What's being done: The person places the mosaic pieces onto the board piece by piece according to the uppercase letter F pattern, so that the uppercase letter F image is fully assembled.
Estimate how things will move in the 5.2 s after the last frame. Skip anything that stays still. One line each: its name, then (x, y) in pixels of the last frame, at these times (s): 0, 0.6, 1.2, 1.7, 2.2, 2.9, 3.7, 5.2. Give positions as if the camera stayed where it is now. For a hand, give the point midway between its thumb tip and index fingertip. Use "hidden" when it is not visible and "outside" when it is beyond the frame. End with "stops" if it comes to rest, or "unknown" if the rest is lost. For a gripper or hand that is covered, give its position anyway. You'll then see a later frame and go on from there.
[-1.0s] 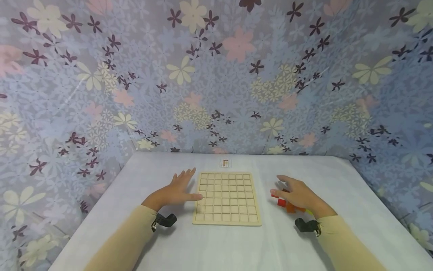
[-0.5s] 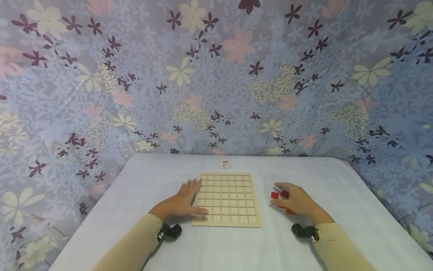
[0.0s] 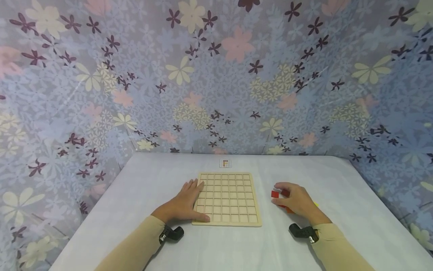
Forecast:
red square tile: (275, 194) (274, 194) (274, 191) (262, 187) (242, 183) (225, 182) (217, 180) (217, 182)
right hand: (278, 193) (279, 192) (278, 190) (267, 185) (248, 182) (231, 180) (223, 178) (224, 179)

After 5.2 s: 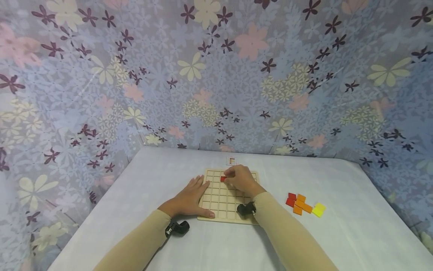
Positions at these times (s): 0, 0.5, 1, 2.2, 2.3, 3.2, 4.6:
red square tile: (292, 196) (292, 196) (292, 196) (292, 196) (292, 196) (292, 196) (285, 190)
right hand: (230, 176) (240, 173) (259, 175) (295, 188) (295, 189) (296, 195) (290, 189)

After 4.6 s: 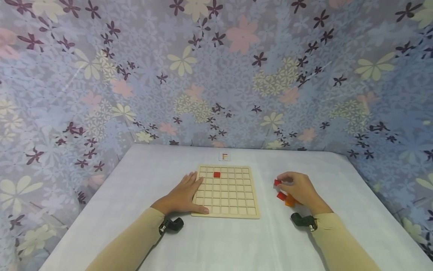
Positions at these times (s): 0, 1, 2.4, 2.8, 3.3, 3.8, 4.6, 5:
red square tile: (277, 183) (257, 177) (230, 174) (225, 174) stops
right hand: (282, 182) (261, 175) (234, 172) (230, 173) (229, 172) (229, 172) (265, 172) (280, 183)

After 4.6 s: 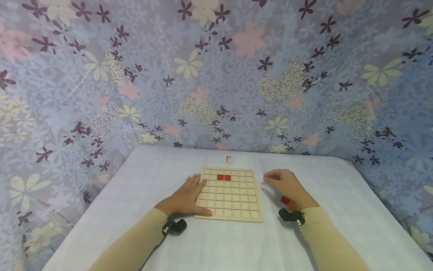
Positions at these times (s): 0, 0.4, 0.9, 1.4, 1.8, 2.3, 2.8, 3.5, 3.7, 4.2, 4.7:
red square tile: (286, 200) (286, 200) (286, 200) (284, 199) (285, 199) (282, 197) (268, 191) (246, 181) (240, 180) (234, 178) (234, 178)
right hand: (268, 176) (283, 187) (287, 198) (288, 200) (290, 200) (287, 197) (273, 190) (250, 180) (245, 179) (239, 177) (240, 176)

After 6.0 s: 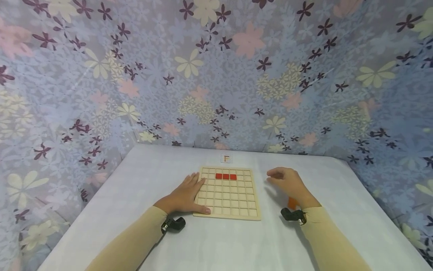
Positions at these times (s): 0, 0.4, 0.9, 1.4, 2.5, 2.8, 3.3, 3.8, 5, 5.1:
orange square tile: hidden (294, 194) (294, 194) (294, 194) (294, 194) (294, 193) (293, 192) (290, 189) (234, 183) (229, 183)
right hand: (272, 175) (290, 180) (301, 192) (299, 192) (299, 193) (300, 194) (299, 193) (296, 189) (240, 181) (235, 181)

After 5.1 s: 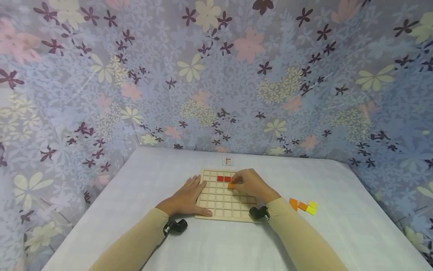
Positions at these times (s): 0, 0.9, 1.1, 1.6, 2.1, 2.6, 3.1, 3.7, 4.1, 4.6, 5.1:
orange square tile: (231, 186) (220, 184) stops
orange square tile: (294, 202) (294, 202) (294, 202) (294, 202) (294, 202) (293, 203) (294, 204) (292, 200) (274, 193) (244, 189) (223, 192)
right hand: (237, 184) (226, 183) (229, 182) (261, 182) (291, 195) (295, 200) (297, 202) (296, 201) (279, 191) (249, 186) (229, 190)

